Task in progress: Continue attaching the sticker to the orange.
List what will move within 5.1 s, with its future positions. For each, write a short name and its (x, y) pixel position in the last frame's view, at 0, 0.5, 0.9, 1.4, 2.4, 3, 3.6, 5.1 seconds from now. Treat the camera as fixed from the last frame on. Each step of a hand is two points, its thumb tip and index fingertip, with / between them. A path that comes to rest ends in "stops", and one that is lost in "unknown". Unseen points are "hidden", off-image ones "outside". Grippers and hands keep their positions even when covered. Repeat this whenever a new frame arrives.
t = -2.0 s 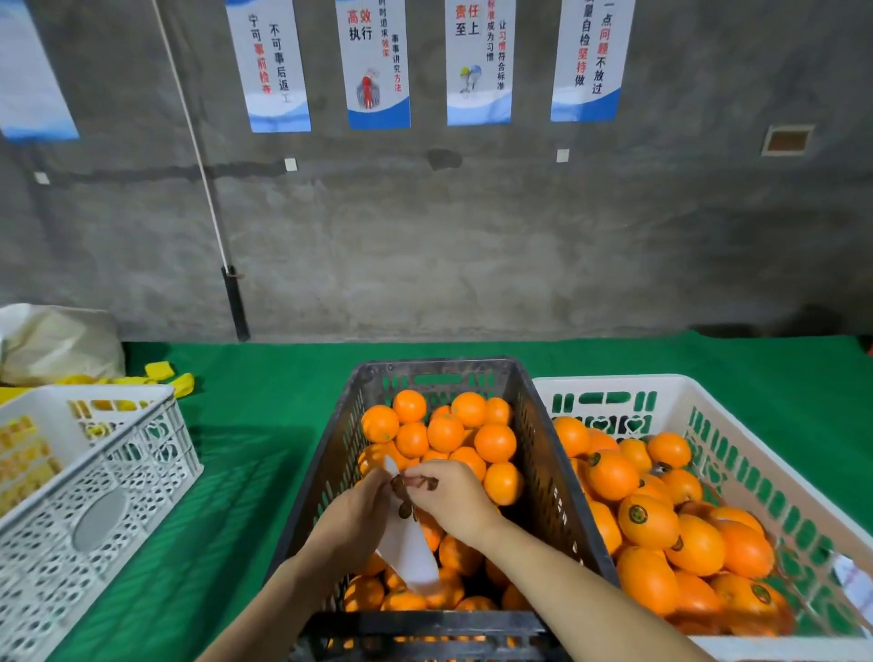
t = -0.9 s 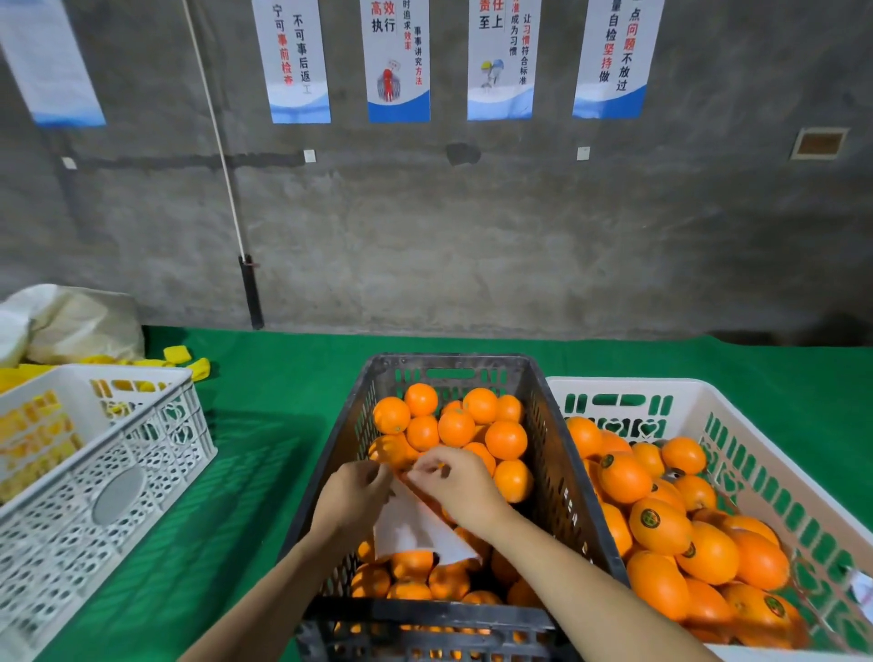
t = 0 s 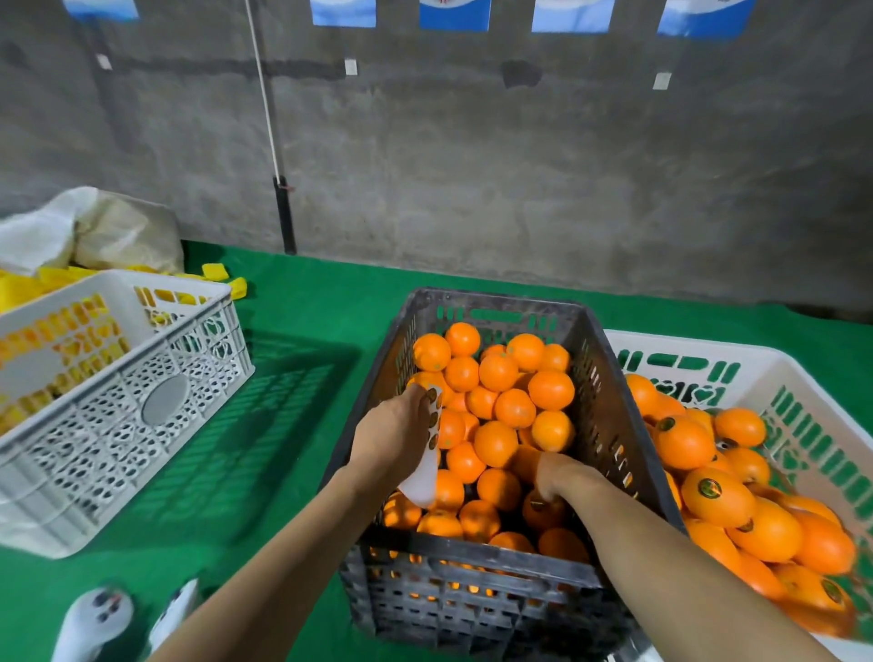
white sticker sheet: (423, 457) (423, 461) (422, 461) (425, 459) (446, 438) (451, 445) (457, 453) (451, 466)
orange: (544, 509) (544, 509) (544, 509) (541, 509) (635, 330) (654, 395) stops
left hand: (423, 394)/(417, 414) (425, 395)/(424, 403) (423, 394)/(422, 404) (429, 393)/(430, 398) (434, 397)/(433, 400) (440, 401)/(444, 399) (440, 402)/(443, 404) (428, 402)/(417, 437)
right hand: (540, 499)/(536, 478) (536, 499)/(527, 471) (534, 505)/(541, 485) (548, 500)/(547, 486) (619, 366)/(645, 313) (556, 368)/(566, 339) (458, 395)/(451, 389) (463, 414)/(437, 397)

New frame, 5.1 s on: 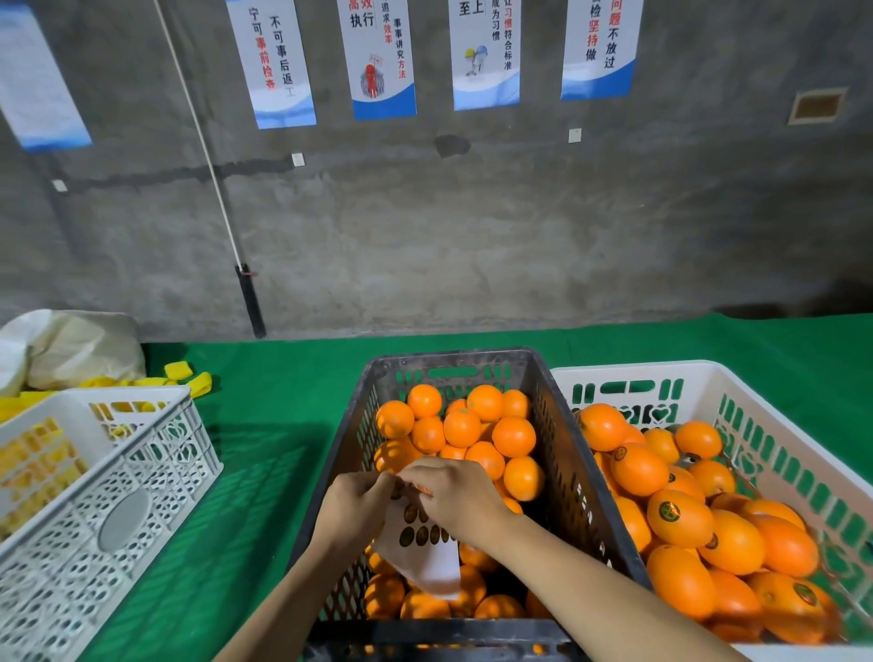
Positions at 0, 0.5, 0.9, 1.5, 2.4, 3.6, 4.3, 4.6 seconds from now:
white sticker sheet: (417, 538) (412, 541) (421, 530) (418, 553) (414, 533) (406, 529) (407, 520) (411, 524)
orange: (499, 610) (499, 610) (499, 610) (499, 610) (499, 610) (499, 610) (497, 603) (496, 514)
left hand: (388, 475)/(379, 513) (392, 474)/(372, 512) (386, 457)/(392, 496) (393, 474)/(392, 505) (375, 466)/(371, 481) (383, 461)/(377, 478) (382, 463)/(374, 471) (379, 467)/(374, 476)
right hand: (422, 481)/(395, 468) (421, 481)/(398, 468) (413, 472)/(400, 462) (406, 481)/(392, 467) (449, 461)/(453, 467) (483, 607)/(498, 579) (483, 583)/(488, 555) (496, 526)/(505, 481)

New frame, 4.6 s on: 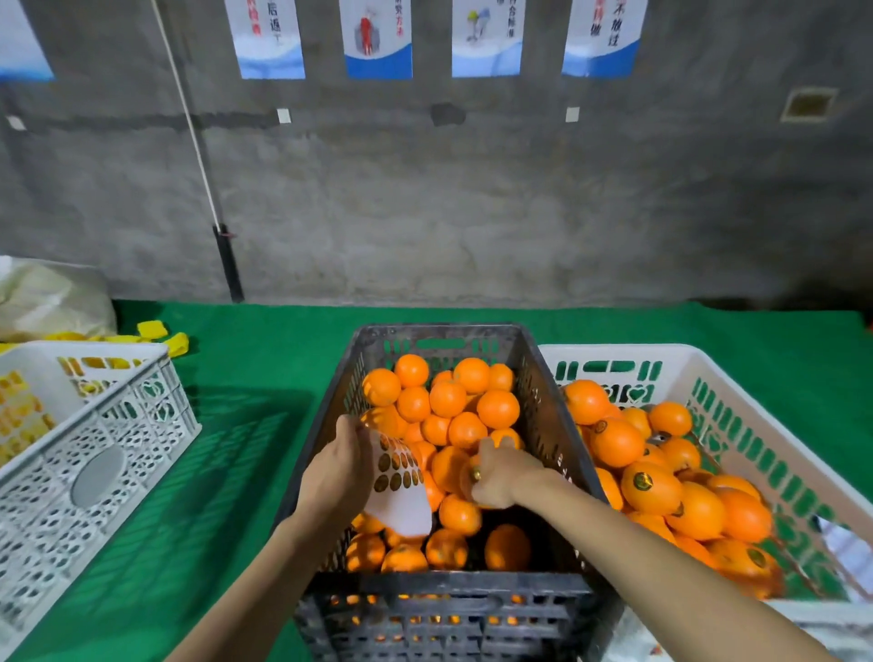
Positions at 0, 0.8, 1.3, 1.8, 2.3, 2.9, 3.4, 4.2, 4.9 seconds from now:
white sticker sheet: (396, 483) (401, 491) (401, 489) (412, 488) (425, 478) (423, 437) (426, 474) stops
orange: (585, 401) (585, 401) (580, 398) (646, 414) hidden hidden hidden hidden hidden
orange: (477, 478) (631, 508) stops
left hand: (366, 428)/(361, 437) (368, 434)/(365, 447) (370, 434)/(365, 446) (382, 432)/(375, 444) (377, 439)/(372, 447) (414, 399)/(414, 422) (424, 417)/(432, 414) (431, 419)/(442, 410) (424, 418)/(437, 402)
right hand: (477, 488)/(486, 447) (627, 530)/(591, 482) (571, 413)/(594, 364) (623, 407)/(659, 412) (452, 424)/(453, 427) (425, 423)/(428, 410) (428, 424)/(432, 441) (441, 429)/(457, 456) (442, 428)/(449, 449)

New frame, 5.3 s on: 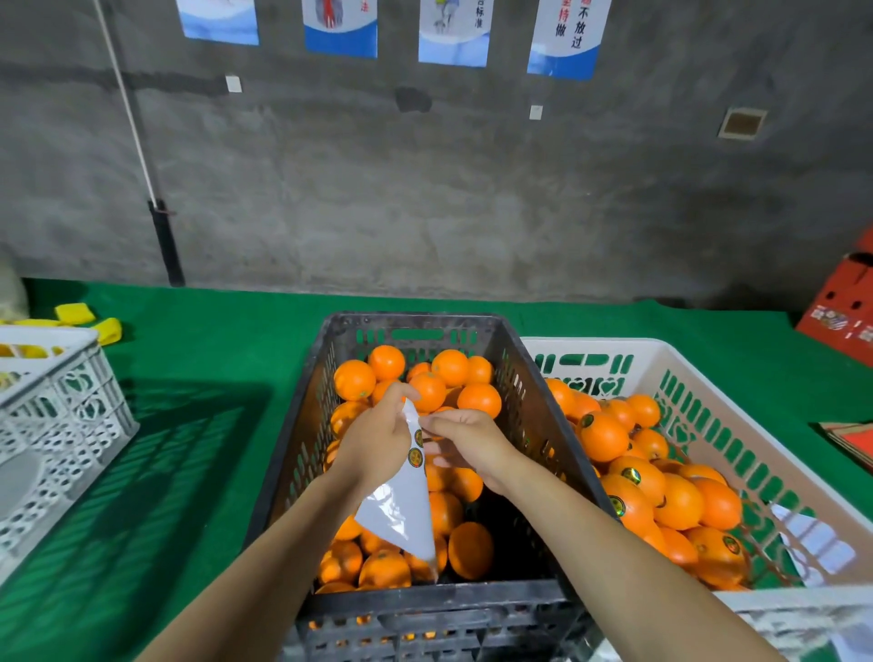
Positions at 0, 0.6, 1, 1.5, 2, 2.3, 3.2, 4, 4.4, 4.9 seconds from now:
white sticker sheet: (404, 489) (415, 463) (402, 463) (396, 460) (397, 463) (397, 464) (393, 434) (410, 450) (417, 435) (424, 456)
orange: (471, 550) (471, 550) (471, 550) (471, 550) (471, 550) (472, 557) (476, 407) (572, 396) stops
left hand: (400, 415)/(417, 398) (377, 411)/(381, 383) (373, 414)/(375, 382) (375, 415)/(375, 383) (379, 416)/(382, 383) (380, 419)/(386, 389) (364, 405)/(371, 371) (391, 408)/(402, 386) (393, 395)/(395, 379) (410, 397)/(396, 409)
right hand: (421, 420)/(416, 425) (452, 439)/(464, 455) (462, 514)/(465, 502) (459, 538)/(467, 541) (464, 551)/(465, 513) (463, 558)/(468, 524) (451, 422)/(474, 395) (461, 402)/(459, 374) (417, 413)/(417, 394) (417, 416)/(425, 420)

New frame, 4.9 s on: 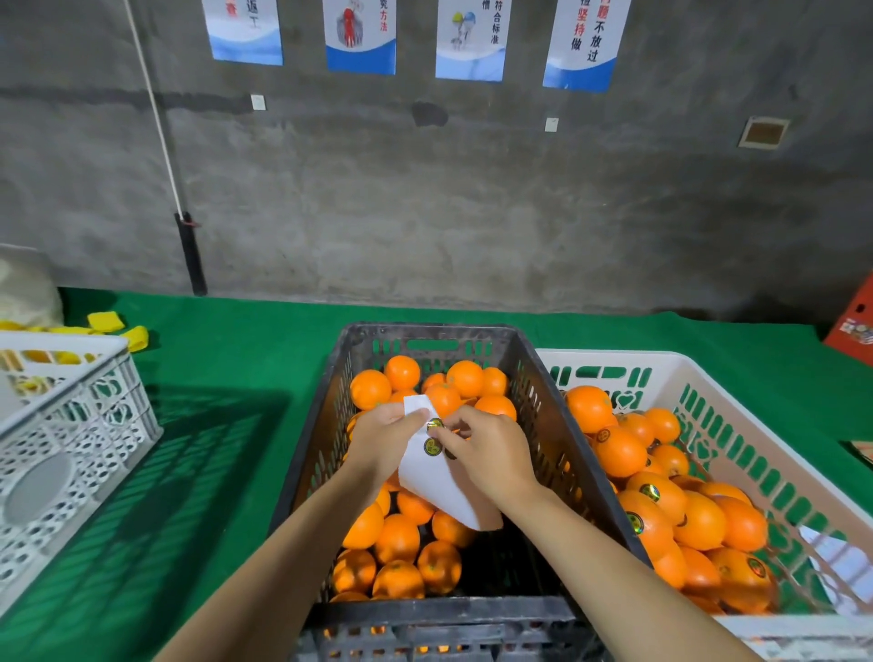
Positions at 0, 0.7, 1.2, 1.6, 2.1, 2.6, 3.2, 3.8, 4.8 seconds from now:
white sticker sheet: (439, 467) (436, 462) (414, 442) (412, 436) (420, 437) (422, 437) (423, 441) (416, 430) (425, 439)
orange: (495, 411) (495, 411) (495, 411) (495, 411) (495, 411) (493, 415) (492, 418) (483, 412) (577, 369)
left hand: (426, 407)/(411, 419) (413, 406)/(409, 408) (377, 405)/(365, 403) (381, 407)/(368, 402) (390, 403)/(382, 403) (392, 407)/(383, 406) (394, 406)/(386, 406) (386, 403)/(381, 400) (399, 407)/(395, 404)
right hand: (432, 427)/(440, 430) (437, 427)/(437, 433) (476, 448)/(479, 451) (502, 420)/(498, 424) (494, 417)/(503, 410) (488, 443)/(509, 399) (498, 430)/(503, 410) (475, 425)/(497, 398) (570, 383)/(580, 374)

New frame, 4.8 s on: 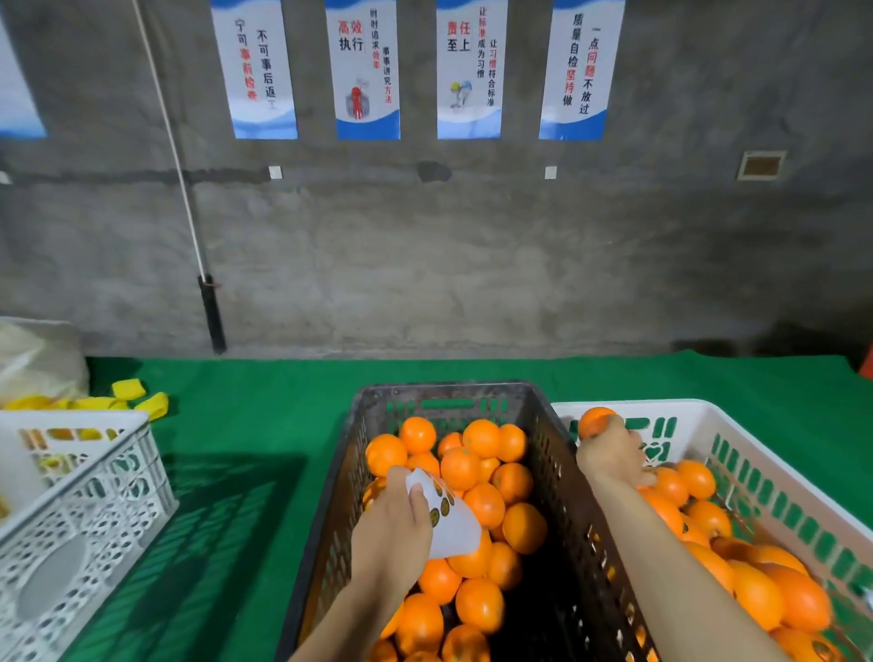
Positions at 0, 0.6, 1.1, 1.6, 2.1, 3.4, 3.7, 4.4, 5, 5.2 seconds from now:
white sticker sheet: (443, 516) (458, 495) (619, 459) (573, 477) (627, 475) (640, 475) (647, 476) (553, 480) (429, 512) (450, 541)
orange: (597, 426) (609, 463) (636, 483) hidden hidden hidden hidden hidden hidden hidden
left hand: (414, 481)/(410, 477) (433, 470)/(422, 457) (636, 496)/(631, 488) (631, 494)/(611, 475) (652, 507)/(645, 474) (636, 504)/(635, 484) (638, 500)/(635, 480) (508, 454)/(515, 457) (428, 465)/(405, 509) (452, 492)/(414, 521)
right hand: (591, 442)/(601, 431) (584, 458)/(613, 446) (606, 491)/(630, 475) (703, 525)/(683, 491) (660, 592)/(633, 524) (695, 530)/(693, 467) (692, 459)/(686, 421) (597, 475)/(587, 448) (443, 522)/(445, 491) (447, 519)/(451, 492)

